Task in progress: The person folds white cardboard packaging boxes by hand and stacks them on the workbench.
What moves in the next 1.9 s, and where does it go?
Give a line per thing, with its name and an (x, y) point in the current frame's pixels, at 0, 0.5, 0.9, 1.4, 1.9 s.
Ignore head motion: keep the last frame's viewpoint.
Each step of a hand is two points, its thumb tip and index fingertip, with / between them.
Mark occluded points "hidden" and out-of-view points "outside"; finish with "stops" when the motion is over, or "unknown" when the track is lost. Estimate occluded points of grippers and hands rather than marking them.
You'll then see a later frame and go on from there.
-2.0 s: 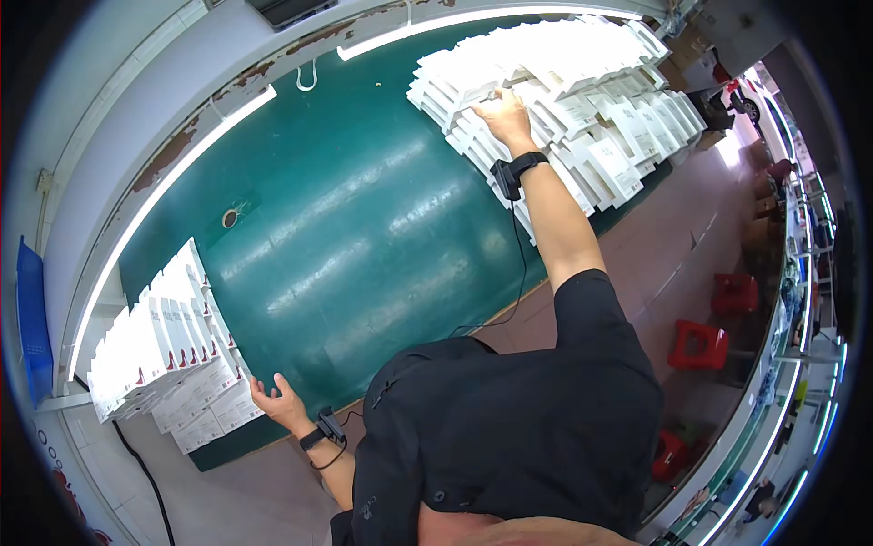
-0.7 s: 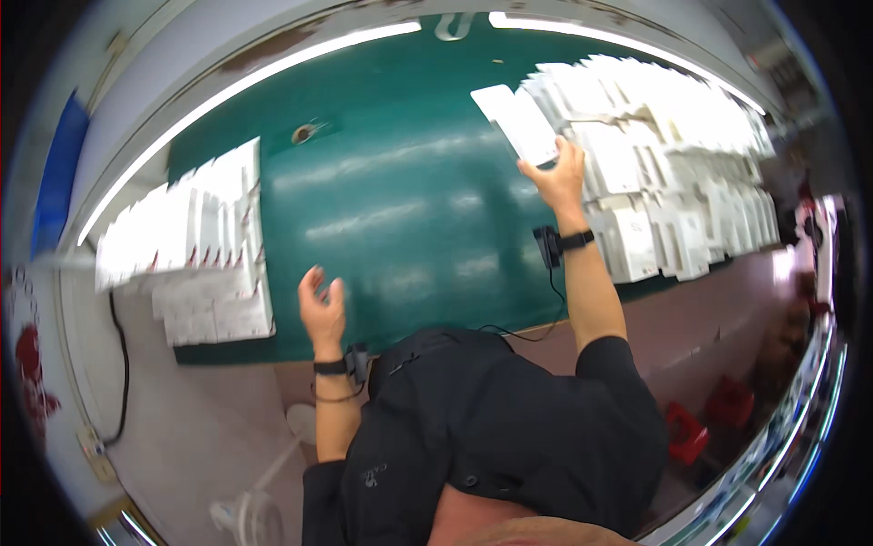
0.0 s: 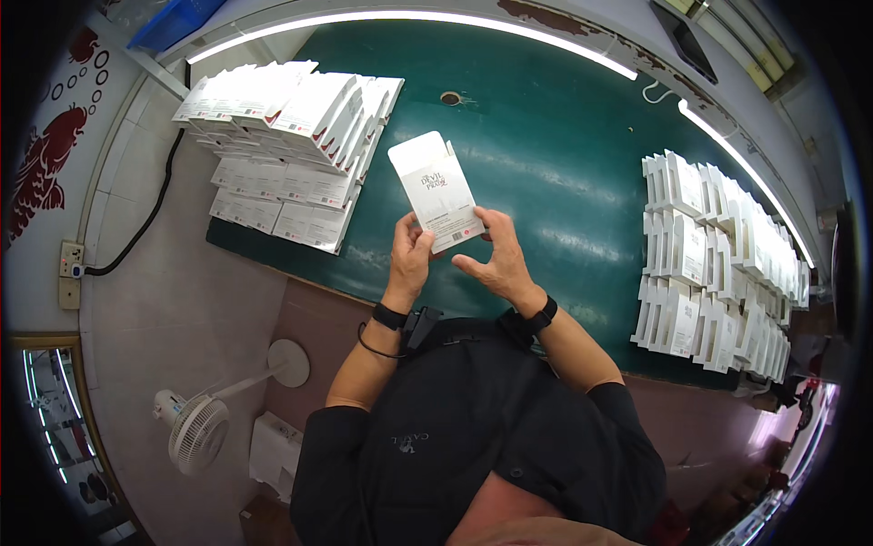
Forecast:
white cardboard box: (436, 191) (413, 166) (358, 131) (306, 94) (294, 89)
left hand: (431, 234)/(425, 218) (420, 228)/(381, 191) (380, 185)/(332, 153) (316, 130)/(287, 108) (302, 122)/(276, 105)
right hand: (461, 254)/(479, 211) (434, 208)/(436, 192) (414, 206)/(415, 189) (470, 236)/(469, 227) (496, 248)/(492, 245)

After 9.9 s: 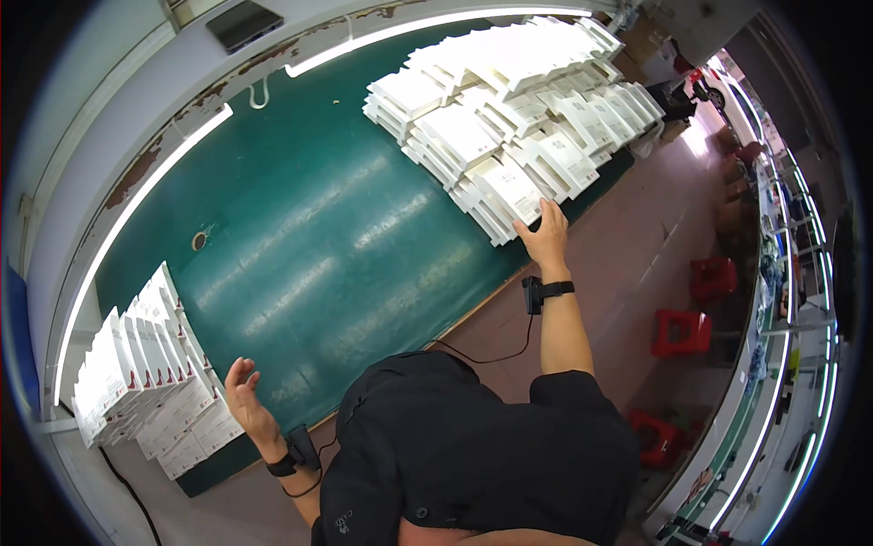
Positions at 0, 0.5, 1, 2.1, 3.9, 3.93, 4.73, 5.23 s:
white cardboard box: (513, 191) (517, 186) (400, 229) (242, 362) (183, 272) stops
left hand: (237, 386)/(238, 362) (276, 365)/(269, 350) (308, 347)/(304, 335) (261, 376)/(238, 379) (209, 289)/(193, 285) (209, 290)/(193, 286) (267, 362)/(248, 352) (281, 372)/(265, 366)
right hand: (518, 224)/(542, 202) (525, 217)/(547, 192) (427, 261)/(438, 222) (358, 339)/(346, 313) (400, 316)/(401, 296) (401, 314)/(402, 294) (469, 165)/(493, 143) (469, 165)/(490, 146)

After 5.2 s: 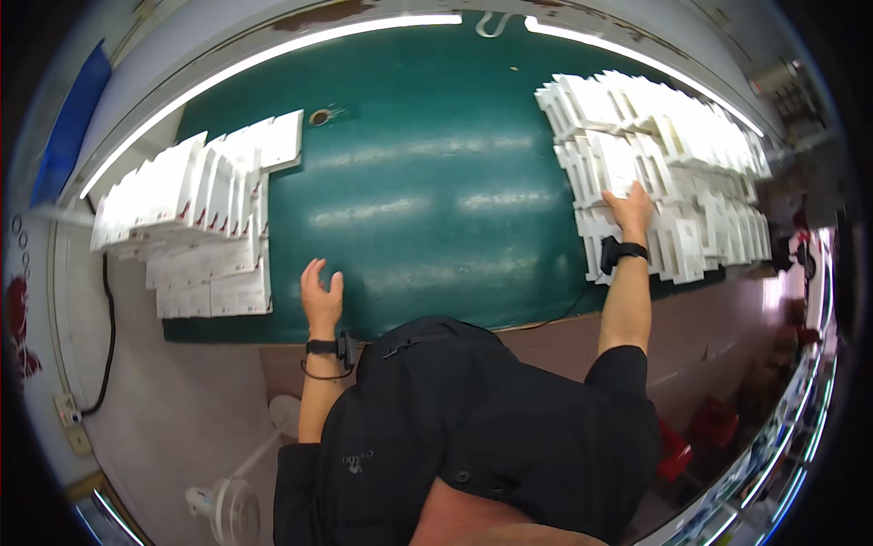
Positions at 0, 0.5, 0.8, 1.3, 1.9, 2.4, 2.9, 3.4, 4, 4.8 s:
white cardboard box: (618, 165) (414, 210) (352, 221) (297, 211) (283, 194) stops
white cardboard box: (622, 247) (622, 247) (622, 247) (622, 247) (622, 247) (622, 247) (624, 250) (615, 244) (416, 247) (316, 272)
left hand: (336, 278)/(324, 263) (382, 255)/(374, 242) (355, 242)/(348, 234) (319, 231)/(296, 219) (306, 223)/(292, 203) (298, 227)/(284, 209) (329, 258)/(316, 240) (341, 267)/(330, 249) (375, 274)/(361, 258) (348, 296)/(318, 278)
right hand: (605, 196)/(629, 191) (433, 252)/(454, 207) (400, 277)/(406, 232) (473, 274)/(480, 256) (513, 276)/(520, 265) (575, 256)/(587, 250) (616, 268)/(639, 266) (607, 276)/(634, 266) (441, 275)/(460, 237) (369, 308)/(360, 273)

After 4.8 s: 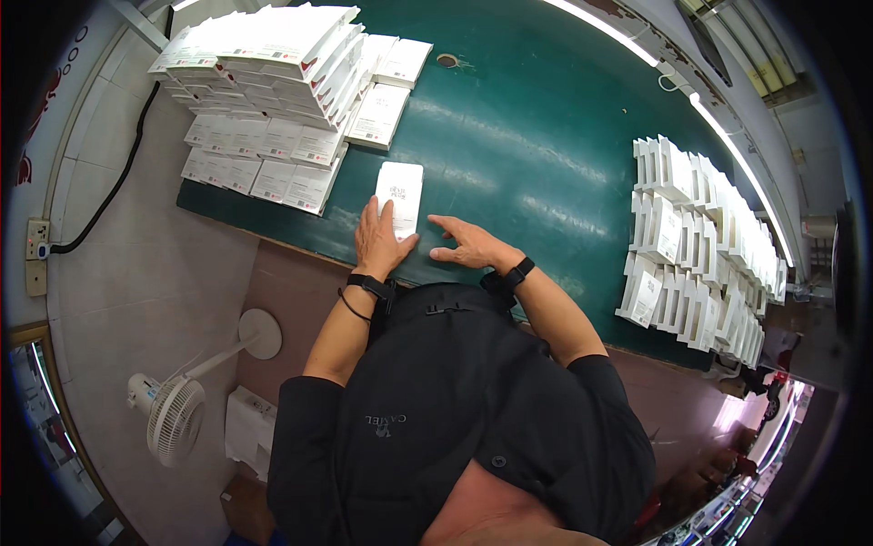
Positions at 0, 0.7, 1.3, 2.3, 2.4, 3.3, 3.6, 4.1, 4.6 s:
white cardboard box: (398, 197) (353, 172) (358, 170) (350, 180) stops
white cardboard box: (666, 228) (666, 228) (666, 233) (511, 172) (494, 165) (412, 63) (417, 57) (404, 54) (406, 53)
left hand: (409, 235)/(387, 205) (350, 202)/(339, 179) (364, 212)/(351, 194) (498, 212)/(490, 198) (487, 200)/(475, 186) (390, 67)/(386, 67) (410, 73)/(395, 61) stops
right hand: (435, 255)/(434, 219) (589, 259)/(599, 245) (647, 251)/(663, 257) (510, 224)/(544, 198) (497, 220)/(531, 190) (534, 269)/(545, 259) (536, 273)/(547, 264) stops

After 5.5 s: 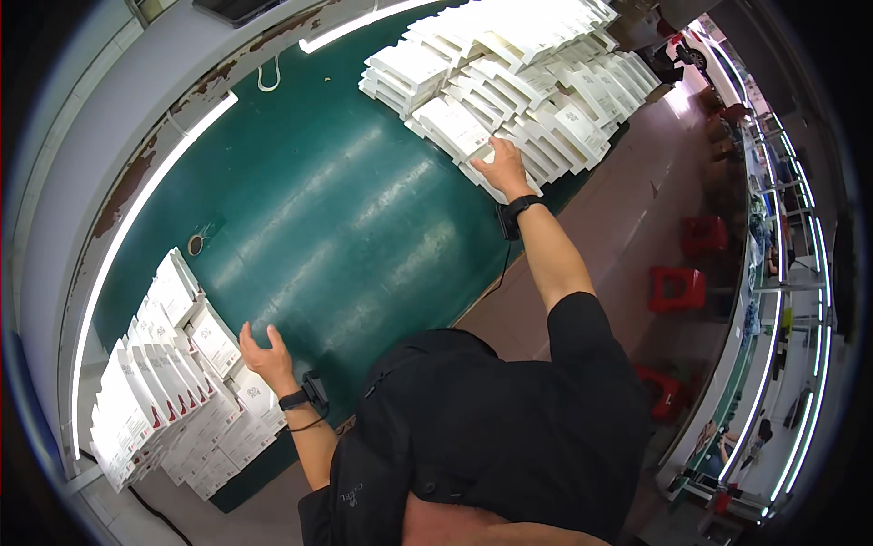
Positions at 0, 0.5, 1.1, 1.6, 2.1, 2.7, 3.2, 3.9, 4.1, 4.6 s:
white cardboard box: (456, 128) (452, 127) (323, 272) (237, 330) (216, 341) (210, 337) (210, 346) stops
white cardboard box: (503, 180) (503, 180) (503, 180) (503, 180) (503, 180) (503, 180) (499, 174) (314, 322) (292, 352) (266, 392)
left hand: (268, 331)/(246, 326) (304, 348)/(284, 344) (347, 328)/(329, 322) (257, 359)/(249, 358) (233, 361)/(223, 367) (232, 352)/(216, 350) (273, 353)/(252, 349) (338, 344)/(323, 339) (321, 360)/(309, 360) (273, 416)/(265, 411)
right hand: (474, 162)/(490, 142) (464, 157)/(481, 138) (364, 295)/(360, 247) (346, 339)/(322, 306) (395, 299)/(389, 277) (492, 212)/(500, 196) (509, 204)/(528, 179) (358, 328)/(344, 284) (344, 354)/(318, 314) (372, 343)/(354, 318)

